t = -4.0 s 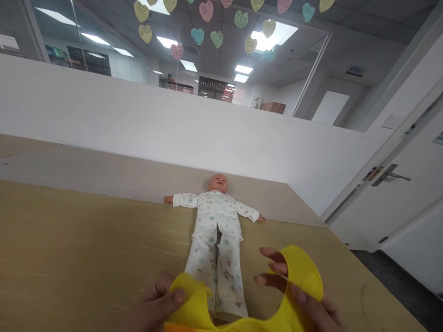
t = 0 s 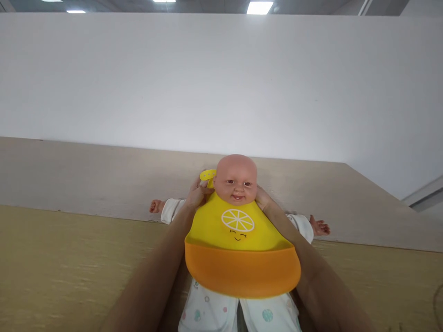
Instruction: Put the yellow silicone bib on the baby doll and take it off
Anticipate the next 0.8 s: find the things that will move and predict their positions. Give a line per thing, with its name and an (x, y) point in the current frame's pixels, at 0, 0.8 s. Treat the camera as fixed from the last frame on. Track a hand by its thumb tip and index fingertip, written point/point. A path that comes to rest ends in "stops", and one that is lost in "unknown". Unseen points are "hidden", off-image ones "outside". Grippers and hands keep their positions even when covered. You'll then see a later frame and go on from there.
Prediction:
left hand: (215, 192)/(210, 172) (212, 178)/(211, 181)

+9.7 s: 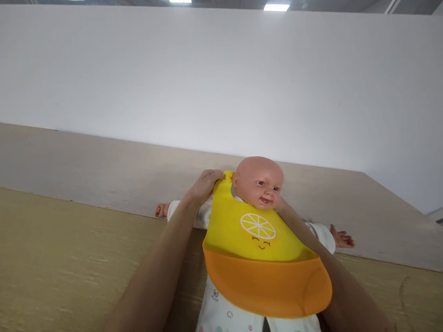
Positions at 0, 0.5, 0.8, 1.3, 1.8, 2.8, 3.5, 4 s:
yellow silicone bib with orange pocket: (260, 247) (260, 246) (259, 245) (259, 246) (255, 239) (246, 233) (247, 231) (242, 212)
baby doll in white pajamas: hidden hidden hidden (262, 291) (258, 284) (252, 283) stops
left hand: (224, 178)/(223, 182) (224, 181)/(218, 187) (228, 184)/(231, 185) (227, 184)/(233, 187) (226, 186)/(227, 192) (226, 189)/(229, 193) (230, 203)/(229, 200) (223, 190)/(223, 191)

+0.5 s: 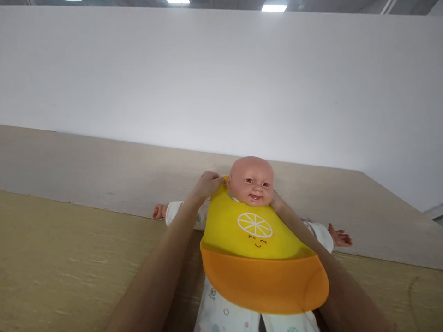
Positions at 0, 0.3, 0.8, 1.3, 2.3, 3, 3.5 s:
yellow silicone bib with orange pocket: (258, 245) (257, 244) (257, 245) (253, 238) (245, 233) (244, 230) (240, 212)
baby doll in white pajamas: hidden hidden (259, 290) (255, 283) (250, 282) stops
left hand: (222, 181)/(216, 187) (226, 184)/(229, 185) (225, 184)/(231, 187) (224, 186)/(226, 191) (224, 189)/(227, 193) (228, 202)/(227, 200) (221, 190)/(221, 191)

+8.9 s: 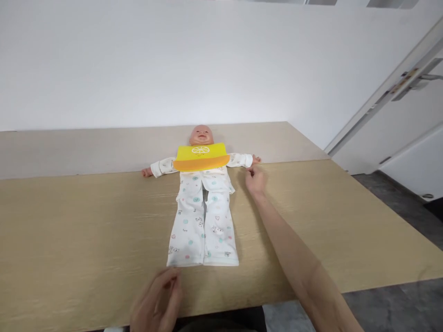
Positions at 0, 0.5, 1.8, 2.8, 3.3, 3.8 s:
right hand: (248, 173)/(246, 172) (242, 208)/(237, 203) (235, 257)/(229, 233) (216, 256)/(225, 227) (229, 251)/(234, 227) unknown

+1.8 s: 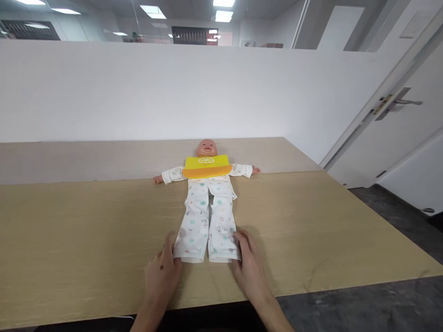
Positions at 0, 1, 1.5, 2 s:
left hand: (171, 257)/(175, 237) (202, 252)/(196, 234) (187, 237)/(182, 226) (177, 150)/(181, 154)
right hand: (238, 256)/(232, 234) (221, 254)/(229, 228) (233, 248)/(236, 229) unknown

